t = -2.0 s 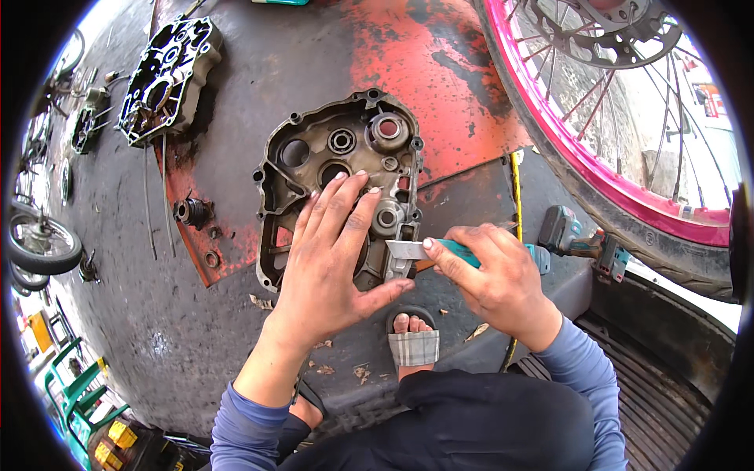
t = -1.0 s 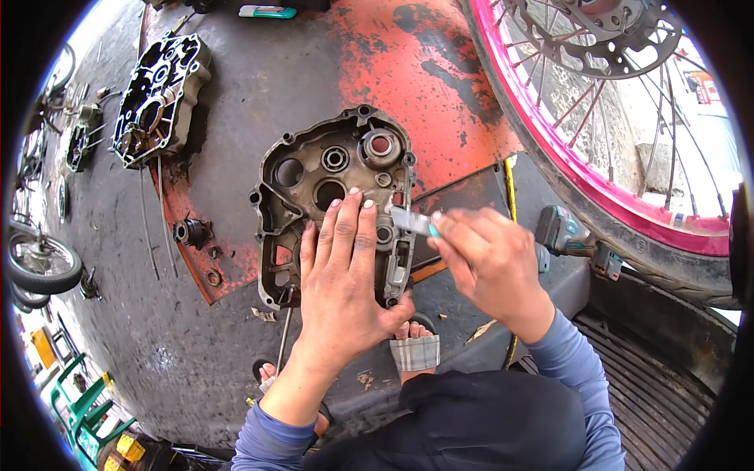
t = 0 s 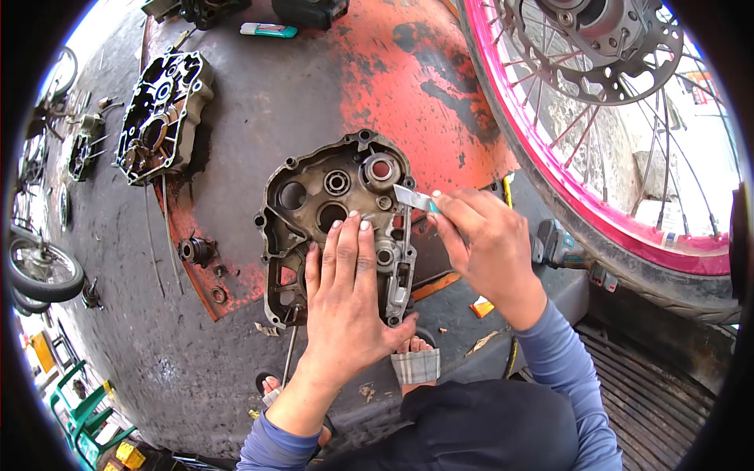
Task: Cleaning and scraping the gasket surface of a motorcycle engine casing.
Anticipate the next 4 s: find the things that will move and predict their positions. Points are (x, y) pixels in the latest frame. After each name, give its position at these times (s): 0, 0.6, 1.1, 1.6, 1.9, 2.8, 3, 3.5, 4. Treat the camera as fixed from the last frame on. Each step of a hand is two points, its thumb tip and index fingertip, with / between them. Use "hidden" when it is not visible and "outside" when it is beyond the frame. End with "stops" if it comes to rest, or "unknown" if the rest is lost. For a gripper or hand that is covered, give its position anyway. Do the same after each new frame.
grey engine crankcase half with two long studs: (337, 227) (337, 227) (337, 227) (332, 231) (330, 230) (313, 250) stops
teal utility knife: (462, 219) (459, 225) (461, 217) (462, 227) (459, 207) (448, 256) (447, 251) (449, 255) (448, 263)
right hand: (441, 219)/(442, 196) (431, 223)/(436, 211) (434, 208)/(436, 198) (414, 222)/(447, 220) (400, 218)/(439, 207) (386, 280)/(430, 258) (390, 277)/(435, 257) (386, 278)/(441, 261) (387, 285)/(443, 272)

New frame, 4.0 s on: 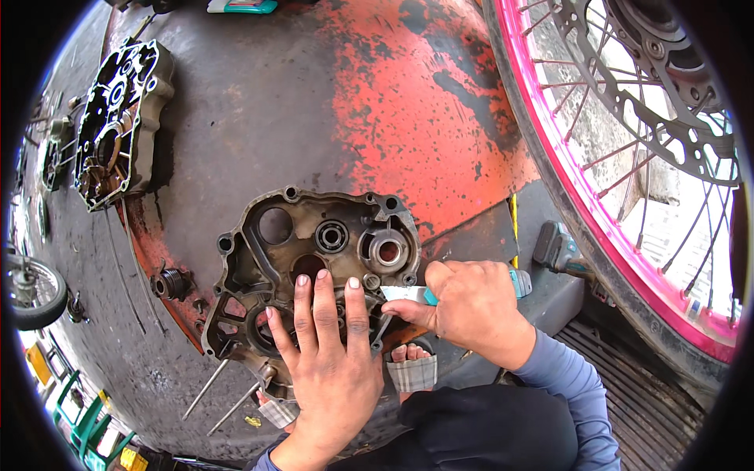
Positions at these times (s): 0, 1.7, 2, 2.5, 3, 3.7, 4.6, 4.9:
teal utility knife: (457, 291) (460, 281) (453, 284) (465, 279) (469, 274) (466, 270) (464, 214) (455, 209)
right hand: (389, 316)/(450, 298) (391, 304)/(442, 285) (388, 313)/(438, 289) (397, 300)/(451, 283) (398, 298)/(451, 282) (395, 301)/(448, 279) (396, 239)/(448, 224) (389, 242)/(443, 214)

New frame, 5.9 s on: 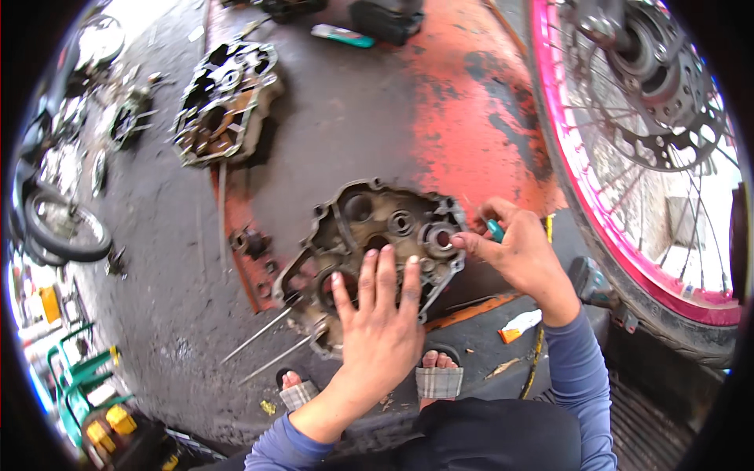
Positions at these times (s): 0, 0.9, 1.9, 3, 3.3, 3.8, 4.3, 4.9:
grey engine crankcase half with two long studs: (372, 259) (371, 275) (418, 200) (451, 221) (447, 217) stops
teal utility knife: (495, 231) (535, 298) (501, 362) (497, 331) (493, 333) (492, 326) (499, 327) (506, 321)
left hand: (413, 322)/(409, 260) (241, 302)/(236, 273) (380, 103)/(402, 98) (453, 328)/(497, 229) (450, 315)/(486, 231) (450, 312)/(484, 234) stops
right hand: (456, 235)/(485, 233) (503, 270)/(513, 272) (481, 348)/(472, 323) (477, 322)/(492, 323) (470, 323)/(490, 324) (475, 316)/(492, 320) (479, 314)/(498, 319) (483, 310)/(503, 315)

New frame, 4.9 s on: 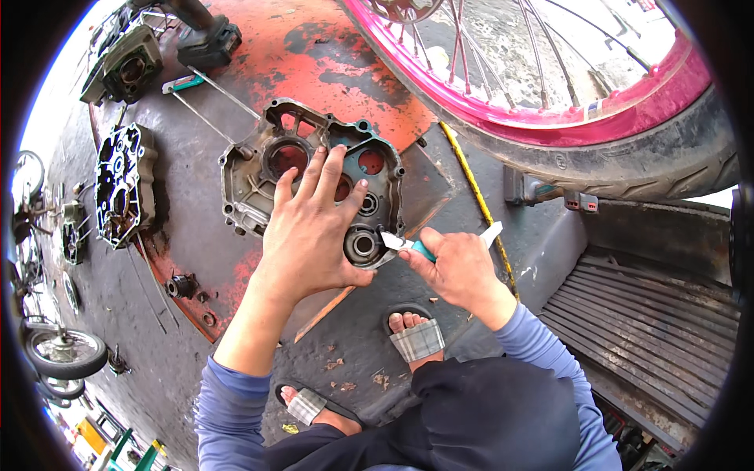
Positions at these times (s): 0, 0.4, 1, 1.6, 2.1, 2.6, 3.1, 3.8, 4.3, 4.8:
grey engine crankcase half with two long studs: (315, 185) (314, 185) (313, 185) (310, 186) (311, 186) (314, 184) (311, 185) (313, 185) (314, 185) (314, 209)
teal utility knife: (436, 257) (436, 255) (444, 250) (469, 245) (466, 237) (461, 222) (430, 265) (427, 255) (453, 227) (435, 272)
right hand: (403, 256)/(433, 252) (401, 259)/(433, 250) (408, 251)/(442, 245) (432, 260)/(465, 249) (429, 252)/(460, 231) (426, 239)/(443, 217) (398, 268)/(427, 263) (393, 258)/(424, 249) (426, 224)/(456, 225) (398, 291)/(430, 264)

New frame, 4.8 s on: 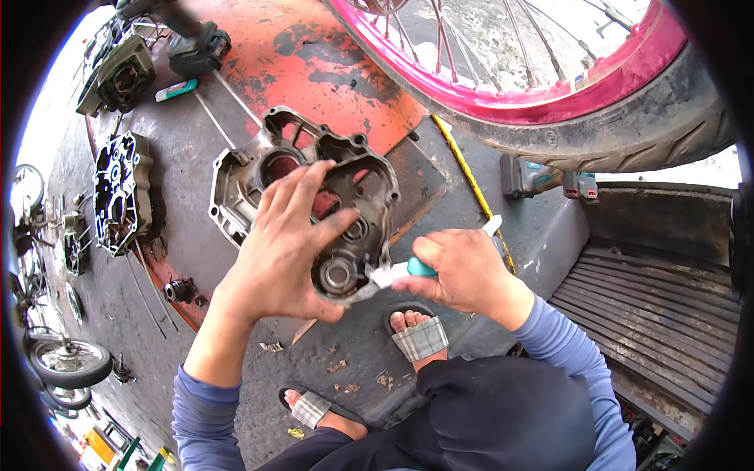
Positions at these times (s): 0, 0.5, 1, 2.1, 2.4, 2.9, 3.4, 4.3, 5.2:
grey engine crankcase half with two long studs: (306, 206) (316, 225) hidden (288, 236) (286, 239) (290, 243) stops
teal utility knife: (434, 266) (459, 264) (467, 249) (432, 217) (424, 230) (413, 241) (414, 223) (394, 186) (373, 172)
left hand: (330, 297)/(353, 211) (339, 323)/(368, 235) unknown
right hand: (396, 287)/(428, 259) (412, 278)/(455, 265) (420, 259)/(462, 247) (391, 249)/(428, 221) (382, 256)/(418, 231) (370, 261)/(402, 241) (371, 244)/(404, 225) (350, 221)/(382, 189) (321, 192)/(366, 174)

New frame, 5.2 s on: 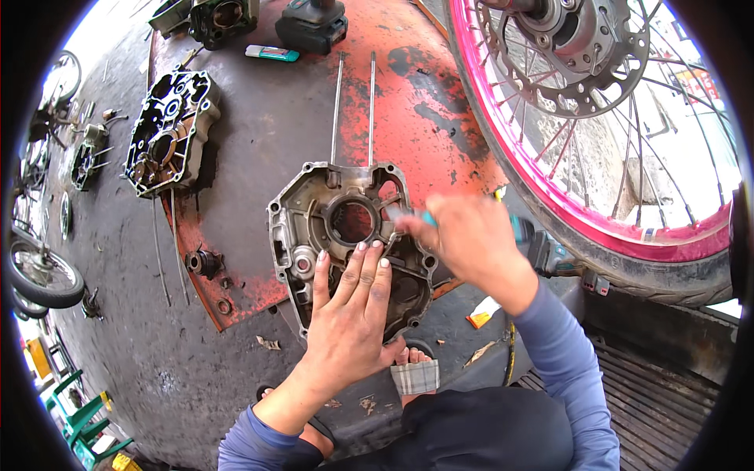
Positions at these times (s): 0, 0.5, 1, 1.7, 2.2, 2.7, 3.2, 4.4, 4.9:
grey engine crankcase half with two long studs: (351, 253) (357, 252) (363, 259) (349, 230) (336, 228) (366, 260) (368, 276) (379, 269) (381, 269)
teal utility knife: (455, 223) (457, 194) (508, 291) (493, 330) (491, 316) (483, 317) (499, 308) (489, 328) (482, 331)
left hand: (394, 336)/(384, 260) (400, 334)/(388, 260) (349, 139)/(297, 107) outside/(215, 10) (163, 301)/(170, 287) (297, 384)/(288, 358) (366, 445)/(360, 433) (352, 392)/(365, 406) (359, 388)/(371, 406)
right hand: (403, 224)/(444, 221) (410, 186)/(448, 191) (491, 293)/(503, 281) (498, 296)/(484, 316) (501, 286)/(483, 296) (478, 292)/(471, 297) (478, 293)/(495, 303) (457, 321)/(477, 329) (444, 337)/(466, 340)

